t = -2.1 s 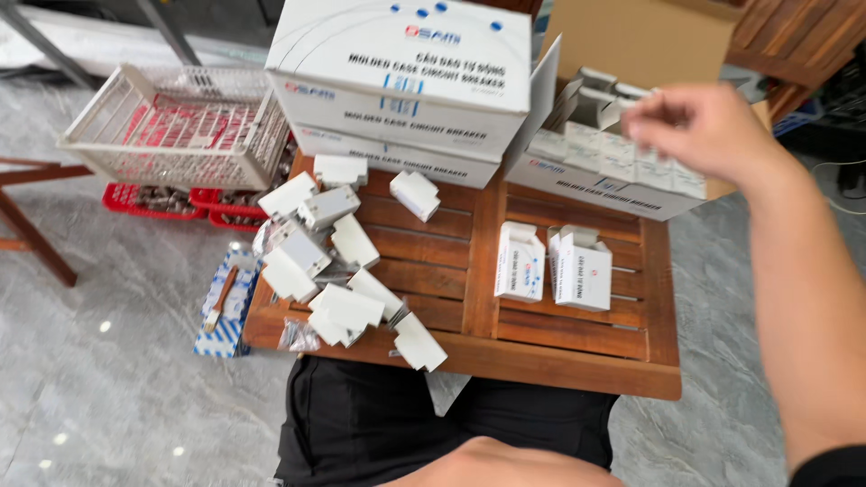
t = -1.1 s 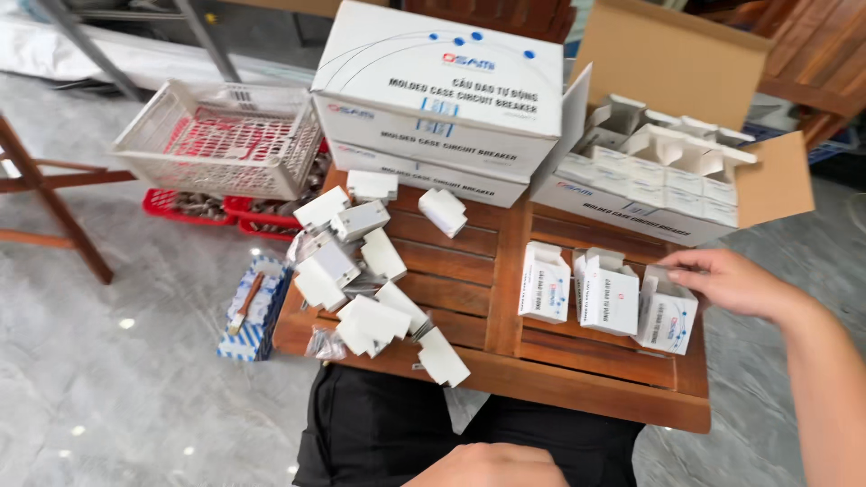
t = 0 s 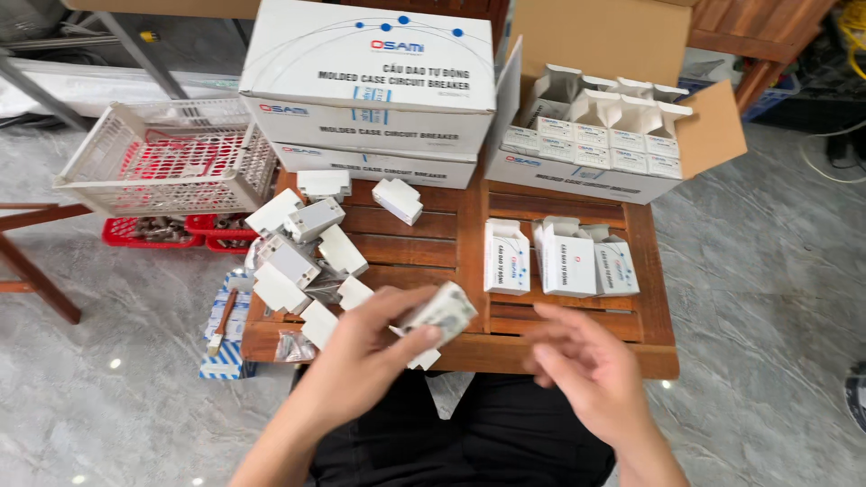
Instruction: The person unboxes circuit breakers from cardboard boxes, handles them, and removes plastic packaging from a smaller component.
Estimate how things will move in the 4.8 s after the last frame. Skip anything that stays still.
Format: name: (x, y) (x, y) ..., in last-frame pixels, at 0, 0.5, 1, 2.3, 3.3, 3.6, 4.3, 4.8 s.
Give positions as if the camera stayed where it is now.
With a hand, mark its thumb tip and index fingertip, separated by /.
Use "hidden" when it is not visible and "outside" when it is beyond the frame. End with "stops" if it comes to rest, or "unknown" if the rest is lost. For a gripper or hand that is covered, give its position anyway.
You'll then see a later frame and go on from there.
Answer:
white circuit breaker: (441, 315) (513, 317) (508, 305) (507, 309) (509, 310) (516, 308) (513, 320) (514, 309)
left hand: (436, 328)/(441, 292) (496, 319)/(489, 278) (502, 305)/(496, 257) (506, 322)/(500, 269) (526, 345)/(514, 275) (517, 333)/(502, 258) (525, 330)/(521, 284) (518, 346)/(511, 305)
right hand: (540, 354)/(537, 309) (500, 356)/(535, 327) (516, 329)/(523, 274) (510, 354)/(517, 271) (535, 331)/(512, 281) (518, 344)/(523, 268) (515, 343)/(521, 295) (530, 341)/(529, 272)

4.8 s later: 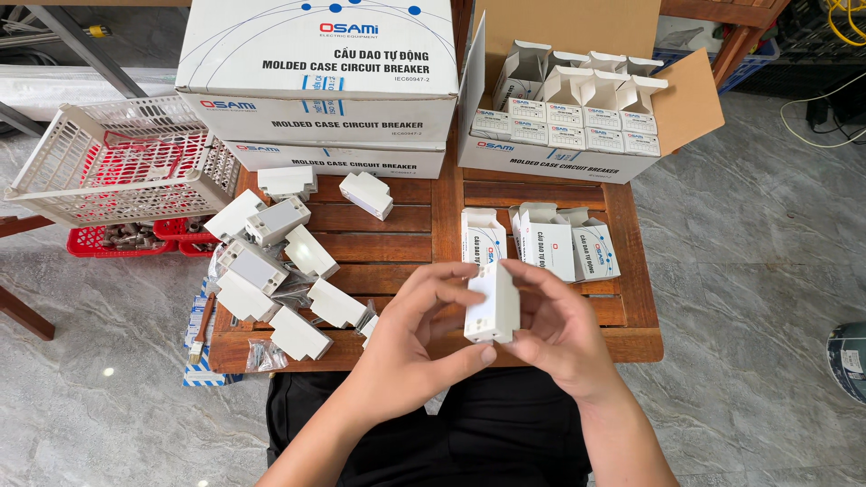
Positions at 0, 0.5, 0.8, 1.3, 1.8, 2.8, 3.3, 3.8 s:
white circuit breaker: (491, 303) (483, 297) (484, 297) (492, 301) (488, 301) (487, 299) (463, 314) (471, 335)
left hand: (488, 349)/(480, 305) (472, 316)/(472, 271) (474, 314)/(479, 276) (494, 351)/(482, 278) (489, 331)/(483, 274) (480, 324)/(480, 270) (448, 310)/(467, 275) (456, 289)/(476, 301)
right hand: (504, 340)/(502, 266) (497, 323)/(501, 259) (486, 324)/(491, 277) (507, 314)/(498, 271) (492, 332)/(497, 284) (492, 332)/(502, 282) (482, 348)/(480, 279) (470, 326)/(467, 307)

